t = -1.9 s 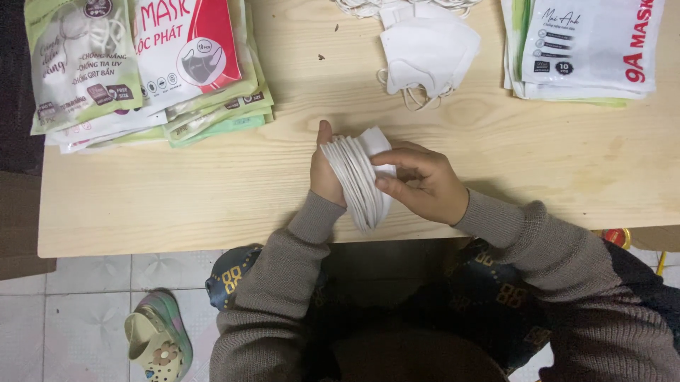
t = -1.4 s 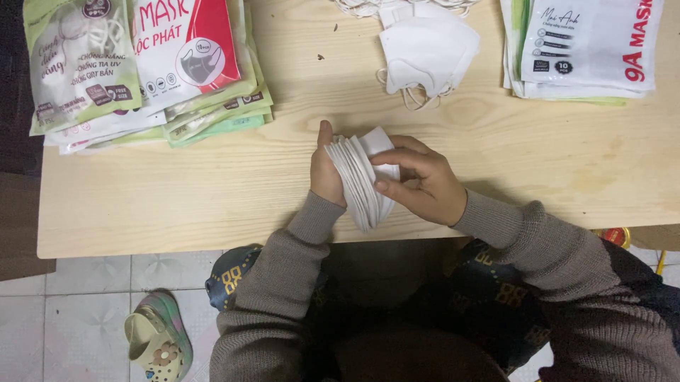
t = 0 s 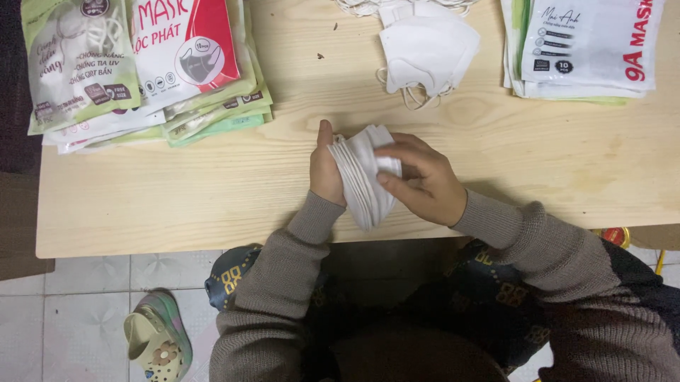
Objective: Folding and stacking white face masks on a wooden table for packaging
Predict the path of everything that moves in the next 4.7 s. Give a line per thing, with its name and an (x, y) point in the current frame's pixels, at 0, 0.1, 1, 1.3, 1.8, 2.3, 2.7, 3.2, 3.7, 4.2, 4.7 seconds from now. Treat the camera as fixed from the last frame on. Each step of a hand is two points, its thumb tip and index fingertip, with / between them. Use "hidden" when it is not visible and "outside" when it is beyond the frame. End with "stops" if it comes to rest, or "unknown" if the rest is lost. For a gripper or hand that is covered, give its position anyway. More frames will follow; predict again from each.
stack of white face masks: (364, 175) (363, 175) (369, 178) (369, 179) (371, 180) (370, 179) (375, 168) (420, 104) (296, 109) (297, 123) (324, 141)
white pouch with red 9A MASK lettering: (589, 42) (589, 42) (589, 42) (589, 42) (589, 42) (589, 42) (589, 42) (589, 42) (589, 42) (589, 42) (613, 21)
white folded face mask: hidden hidden hidden hidden hidden hidden hidden (393, 172) (392, 157) (397, 155) (434, 61)
left hand: (325, 130)/(346, 132) (327, 127)/(347, 128) (333, 121)/(341, 126) (336, 120)/(343, 125) (338, 121)/(354, 125) (335, 121)/(351, 127) (336, 117)/(347, 121) (363, 146)/(365, 129) (302, 123)/(273, 94) (296, 138)/(277, 107) (321, 150)/(316, 131)
right hand: (383, 177)/(375, 152) (387, 165)/(373, 143) (378, 184)/(372, 157) (390, 165)/(376, 141) (387, 165)/(376, 145) (380, 181)/(373, 153) (394, 163)/(400, 107) (446, 98)/(459, 83) (401, 142)/(426, 110) (410, 140)/(407, 118) (512, 53)/(511, 42)

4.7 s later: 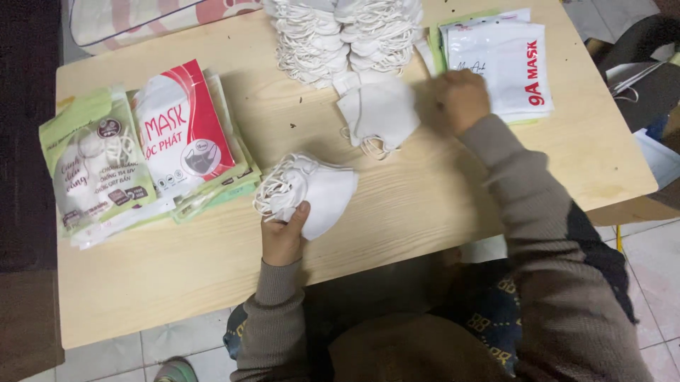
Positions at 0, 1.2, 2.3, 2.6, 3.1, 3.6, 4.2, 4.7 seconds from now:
stack of white face masks: (308, 195) (270, 240) (431, 190) (461, 155) (442, 166) (431, 180) (408, 253) (386, 249)
white pouch with red 9A MASK lettering: (501, 70) (458, 122) (354, 199) (353, 201) (327, 193) (321, 198) (319, 199) (342, 201)
left hand: (307, 203)/(300, 188) (267, 247)/(247, 223) (387, 213)/(360, 189) (414, 203)/(375, 166) (369, 210)/(351, 175) (351, 202)/(343, 184) (356, 205)/(353, 192) (366, 219)/(368, 200)
right hand: (439, 100)/(436, 93) (443, 160)/(442, 154) (443, 202)/(434, 175) (460, 168)/(463, 144) (446, 174)/(447, 156) (433, 191)/(435, 171) (418, 254)/(389, 226) (399, 243)/(361, 220)

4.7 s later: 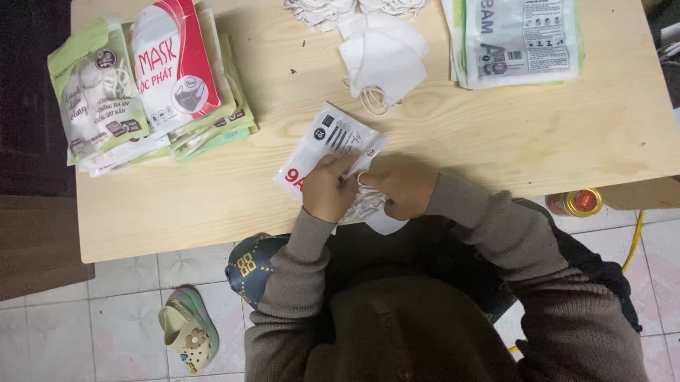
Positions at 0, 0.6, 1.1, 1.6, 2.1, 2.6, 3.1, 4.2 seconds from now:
stack of white face masks: (374, 208) (373, 207) (393, 160) (386, 163) (390, 173) (385, 166) (380, 162) hidden
white pouch with red 9A MASK lettering: (329, 154) (328, 146) (326, 140) (332, 149) (333, 152) (334, 156) (335, 161) (339, 167)
left hand: (355, 175)/(358, 157) (334, 170)/(332, 148) (347, 166)/(344, 143) (359, 158)/(347, 140) (365, 169)/(356, 142) (373, 174)/(366, 149) (365, 171)/(363, 151) (362, 242)/(360, 189)
right hand: (387, 204)/(352, 176) (382, 208)/(353, 179) (402, 176)/(400, 144) (407, 188)/(404, 161) (392, 183)/(396, 167) (371, 175)/(371, 159) (379, 184)/(379, 174) (406, 168)/(399, 160)

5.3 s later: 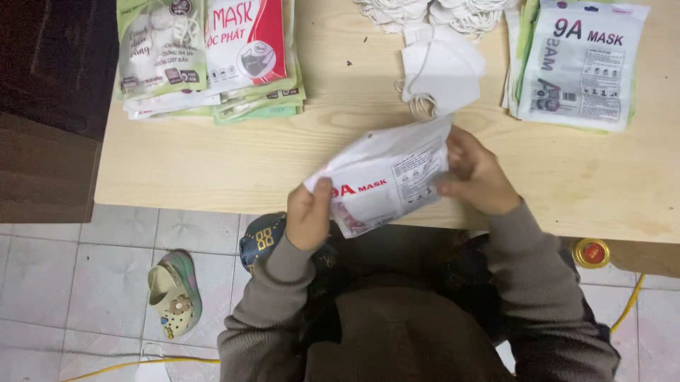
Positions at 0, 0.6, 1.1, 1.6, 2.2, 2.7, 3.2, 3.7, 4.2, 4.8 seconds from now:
white pouch with red 9A MASK lettering: (385, 177) (361, 179) (275, 43) (233, 11) (214, 20) stops
white folded face mask: (445, 74) (445, 74) (445, 74) (445, 74) (445, 74) (414, 75) (408, 110) (419, 112) (395, 141) (393, 140)
white folded face mask: hidden hidden hidden hidden hidden hidden (380, 78) (388, 93) (398, 85) (398, 85)
left hand: (325, 184)/(339, 178) (319, 159)/(315, 154) (216, 159)/(204, 151) (251, 153)/(236, 138) (308, 120)/(301, 99) (342, 105)/(348, 98) (344, 105)/(343, 92) (350, 109)/(349, 97) (356, 113)/(372, 104) (352, 107)/(366, 112)
right hand: (429, 196)/(438, 123) (397, 158)/(391, 158) (307, 47)/(309, 22) (256, 6)/outside (428, 59)/(442, 42) (422, 80)/(441, 47) (419, 97)/(425, 81) (438, 95)/(444, 88) (407, 125)/(406, 113) (401, 116)/(401, 106)

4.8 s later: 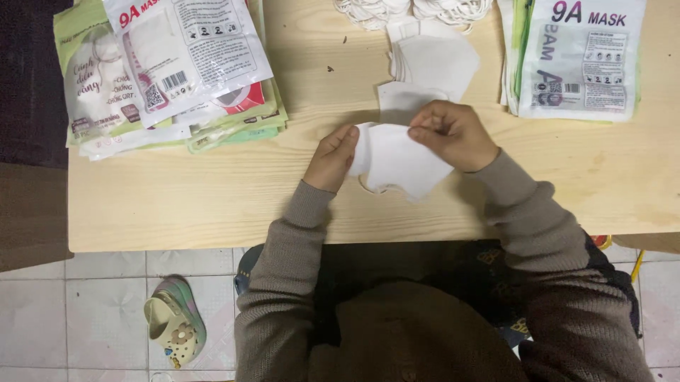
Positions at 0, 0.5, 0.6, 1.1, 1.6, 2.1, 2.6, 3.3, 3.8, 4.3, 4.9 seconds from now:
white folded face mask: (402, 159) (374, 144) (365, 140) (343, 126) (360, 137) (368, 137) (362, 139) (360, 142) (358, 150) (367, 145) (369, 142)
white folded face mask: (404, 101) (401, 101) (405, 106) (416, 102) (381, 146) hidden hidden hidden hidden hidden hidden
white folded face mask: (438, 64) (438, 64) (438, 64) (438, 64) (438, 64) (426, 65) (424, 90) (380, 147) (386, 126) (375, 145) hidden
left hand: (354, 127)/(370, 132) (353, 129)/(363, 125) (343, 125)/(352, 116) (320, 115)/(328, 108) (349, 125)/(361, 117) (340, 123)/(351, 115) (336, 124)/(345, 113) (336, 125)/(346, 114) (336, 124)/(344, 113) (341, 122)/(348, 110) (343, 128)/(348, 116)
right hand: (411, 135)/(410, 124) (407, 108)/(414, 95) (409, 108)/(423, 80) (437, 84)/(440, 84) (391, 125)/(394, 123) (429, 69)/(450, 25) (444, 74)/(445, 71) (387, 128)/(390, 116) (401, 105)/(406, 93) (381, 124)/(385, 116) (423, 91)/(440, 50)

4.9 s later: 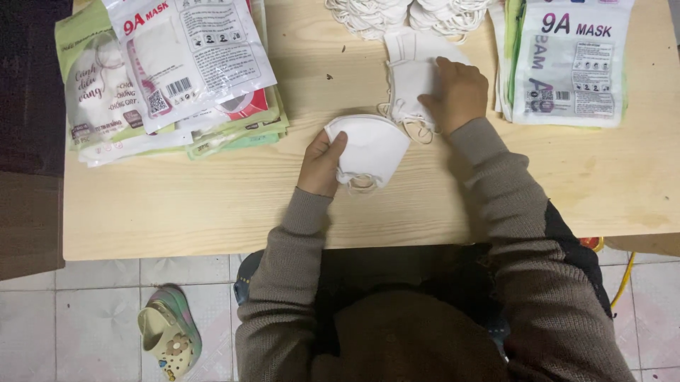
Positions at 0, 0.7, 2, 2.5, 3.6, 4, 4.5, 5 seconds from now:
white folded face mask: (369, 149) (358, 145) (368, 158) (366, 155) (363, 158) (373, 163) (376, 155) (370, 157)
white folded face mask: (415, 88) (421, 111) (376, 157) (375, 153) (388, 137) (385, 163) hidden hidden
white folded face mask: hidden hidden (426, 83) (426, 83) (426, 83) (426, 83) (418, 91) (427, 99)
left hand: (344, 134)/(348, 123) (339, 132)/(342, 121) (344, 134)/(353, 125) (342, 134)/(347, 124) (342, 131)/(350, 122) (360, 143)/(359, 129) (353, 145)/(356, 126) (350, 144)/(357, 132)
right hand: (420, 99)/(437, 59) (435, 105)/(442, 89) (379, 133)/(380, 120) (385, 126)/(385, 123) (395, 111)/(397, 104) (376, 138)/(377, 128) (424, 93)/(438, 61) (438, 88)/(445, 74)

